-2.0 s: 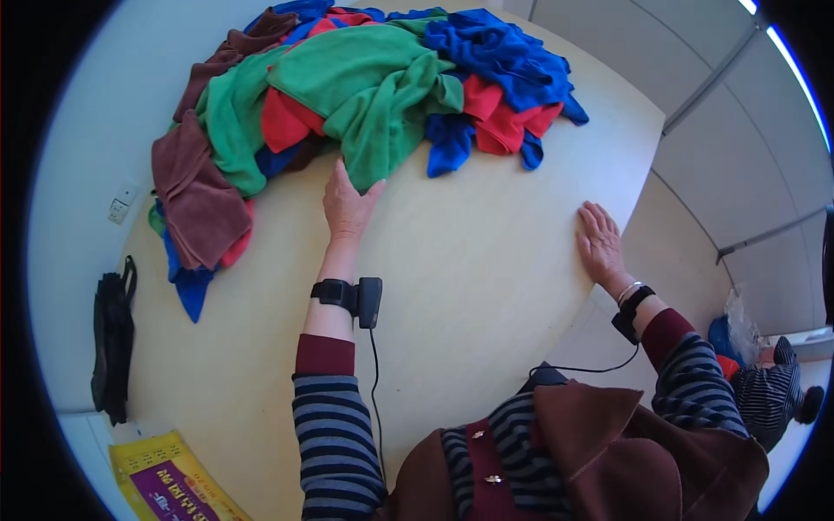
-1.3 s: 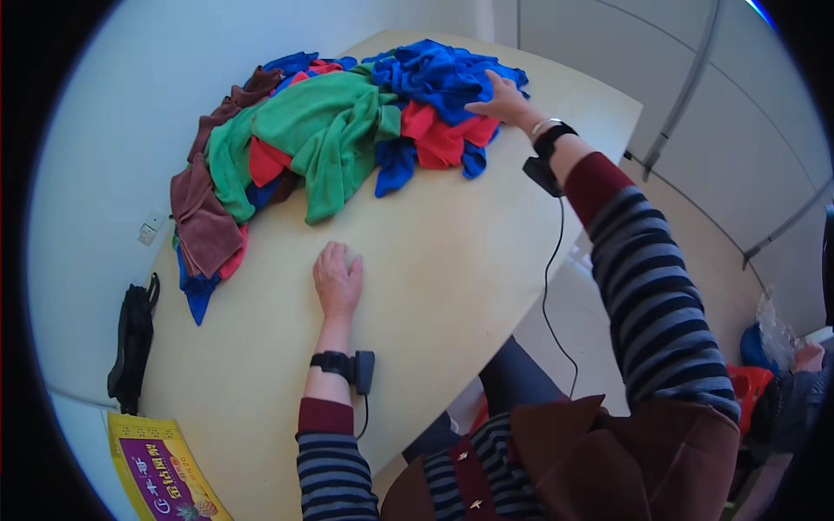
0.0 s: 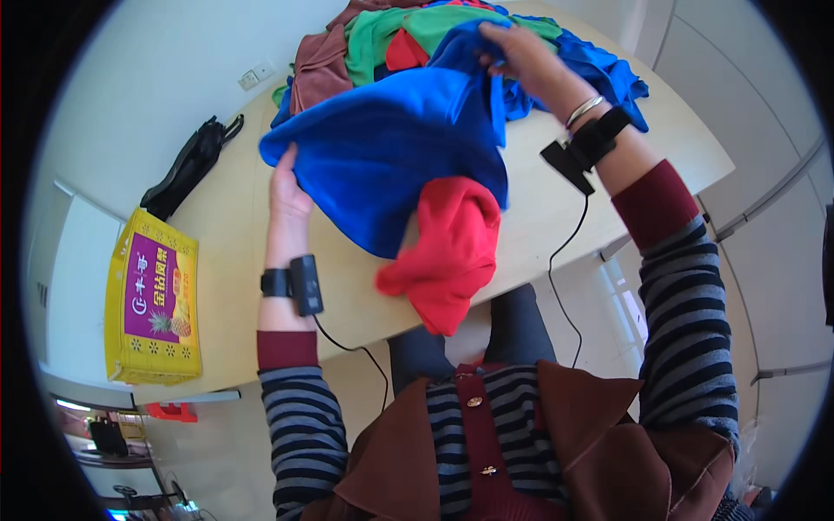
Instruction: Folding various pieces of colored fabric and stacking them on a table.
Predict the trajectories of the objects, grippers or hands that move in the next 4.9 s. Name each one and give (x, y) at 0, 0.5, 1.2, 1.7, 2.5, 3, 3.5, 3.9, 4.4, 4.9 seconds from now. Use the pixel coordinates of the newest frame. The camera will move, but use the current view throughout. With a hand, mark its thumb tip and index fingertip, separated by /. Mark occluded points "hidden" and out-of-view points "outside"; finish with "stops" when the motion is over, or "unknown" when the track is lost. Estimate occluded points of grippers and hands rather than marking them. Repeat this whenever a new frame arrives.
red square cloth: (446, 250) (446, 250) (436, 248) (304, 205) (259, 207) (368, 254) (401, 250) (401, 250) (402, 256) (346, 216)
blue cloth: (391, 150) (331, 169) (508, 130) stops
left hand: (293, 139)/(306, 131) (275, 103)/(287, 93) (384, 187)/(381, 186) (126, 120)/(123, 120) (138, 187)/(140, 177) (327, 109)/(338, 103) (322, 309)/(320, 304) (297, 244)/(292, 243) (309, 221)/(305, 223) (238, 203)/(241, 198)
right hand: (479, 30)/(475, 41) (546, 90)/(558, 91) (460, 194)/(463, 187) (413, 185)/(405, 177) (301, 186)/(300, 180) (432, 274)/(425, 273) (510, 258)/(511, 252) (478, 210)/(479, 208) (424, 154)/(422, 150) (407, 84)/(408, 81)

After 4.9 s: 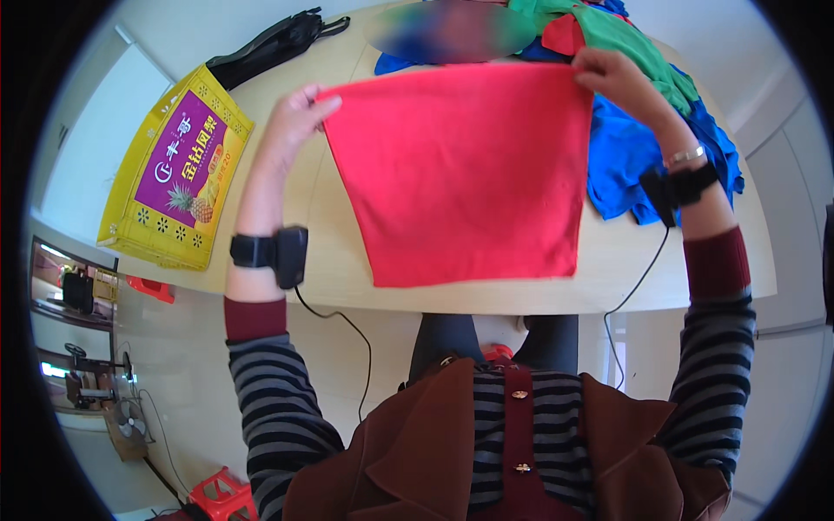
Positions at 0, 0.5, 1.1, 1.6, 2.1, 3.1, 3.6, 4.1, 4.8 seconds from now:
red square cloth: (463, 169) (451, 43) (469, 209) (467, 224) (468, 218) (475, 224) (479, 237) stops
left hand: (340, 97)/(344, 94) (292, 52)/(296, 47) (369, 131)/(366, 131) (389, 307)/(386, 285) (377, 275)/(383, 261) (367, 266)/(368, 259) (543, 314)/(549, 306) (553, 282)/(551, 279) (542, 264)/(538, 259)
right hand: (577, 78)/(578, 76) (609, 11)/(604, 10) (553, 112)/(552, 106) (551, 302)/(546, 279) (557, 277)/(543, 264) (569, 282)/(566, 277) (568, 266)/(566, 265) (559, 261)/(555, 251) (558, 270)/(553, 259)

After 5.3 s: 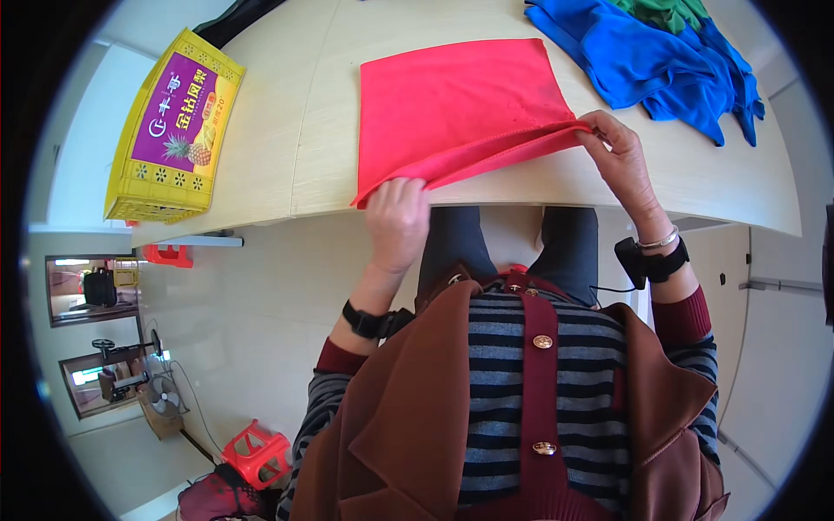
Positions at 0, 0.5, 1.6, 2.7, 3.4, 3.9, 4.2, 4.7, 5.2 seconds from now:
red square cloth: (463, 113) (462, 112) (522, 21) (470, 18) (450, 48) (468, 154) (457, 124) stops
left hand: (424, 192)/(421, 185) (376, 190)/(373, 185) (308, 81)/(290, 88) (232, 17)/(243, 15) (304, 129)/(309, 120) (341, 229)/(345, 221) (333, 118)/(337, 119) (353, 106)/(354, 106) (350, 153)/(335, 135)

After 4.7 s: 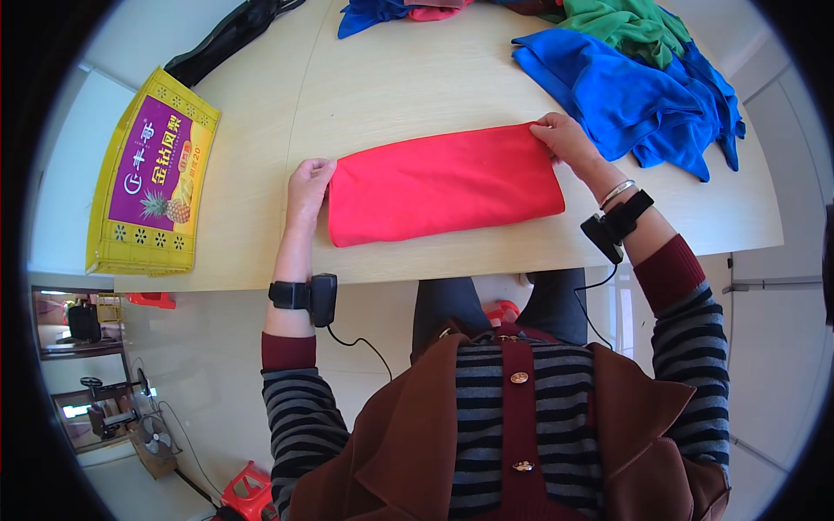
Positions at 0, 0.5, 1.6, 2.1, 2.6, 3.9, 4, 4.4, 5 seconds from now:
red square cloth: (443, 184) (443, 186) (459, 208) (459, 208) (459, 208) (450, 210) (450, 207) (449, 210) (464, 205)
left hand: (334, 164)/(334, 162) (335, 219)/(317, 199) (411, 215)/(396, 181) unknown
right hand: (529, 126)/(529, 130) (549, 188)/(553, 167) (464, 215)/(468, 172) (543, 209)/(560, 166) (519, 179)/(540, 143) (458, 235)/(456, 190) unknown

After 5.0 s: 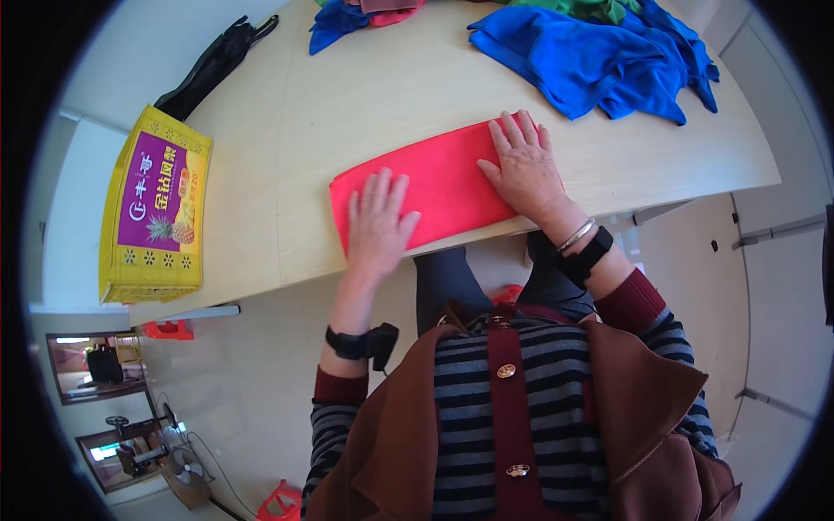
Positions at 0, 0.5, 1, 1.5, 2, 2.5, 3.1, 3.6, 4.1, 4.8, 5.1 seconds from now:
red square cloth: (437, 182) (437, 182) (438, 188) (433, 186) (464, 163) (488, 161) (481, 163) (481, 163) (466, 147) (298, 153) (298, 153)
left hand: (408, 210)/(392, 173) (399, 212)/(378, 181) (360, 213)/(344, 215) (344, 203)/(346, 182) (441, 118)/(423, 79) (522, 139)/(506, 102) (486, 180)/(479, 137) (496, 209)/(487, 159) (498, 187)/(482, 142) (399, 70)/(375, 47) outside

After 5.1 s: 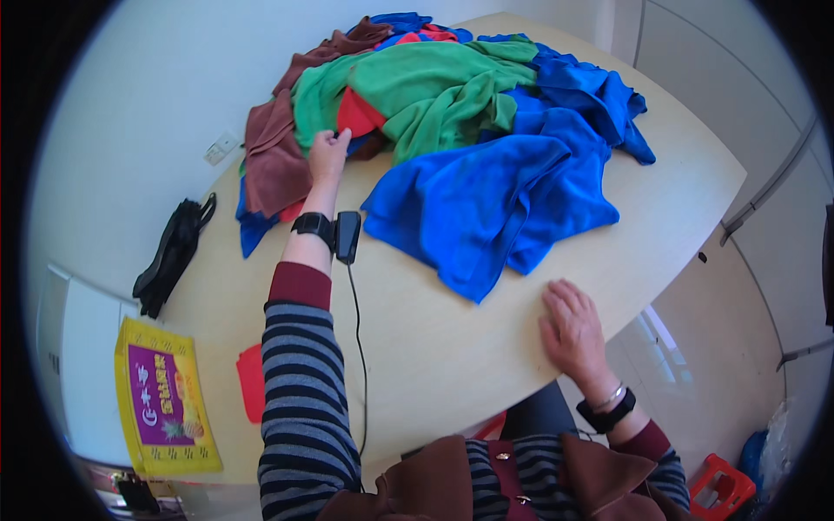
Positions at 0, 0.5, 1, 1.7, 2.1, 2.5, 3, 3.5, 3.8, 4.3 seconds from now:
blue cloth: (480, 211) (480, 211) (480, 211) (480, 211) (480, 211) (480, 211) (480, 211) (480, 211) (480, 211) (506, 241)
green cloth: (437, 94) (477, 78) (564, 115) stops
bunch of red cloths: (357, 113) (357, 113) (424, 78) (353, 38) (466, 145) (519, 194) (519, 194) (519, 194) (519, 194) (542, 150)
crumpled red cloth: hidden hidden hidden (452, 92) (452, 92) (452, 92) (410, 67) (400, 105) (426, 197) (425, 193)
left hand: (356, 130)/(340, 129) (494, 88)/(487, 92) (428, 106)/(427, 68) (300, 10)/(292, 9) (427, 115)/(414, 102) (423, 105)/(412, 81) (376, 72)/(362, 62) (368, 131)/(359, 102) (426, 237)/(415, 207) (406, 196)/(392, 187)

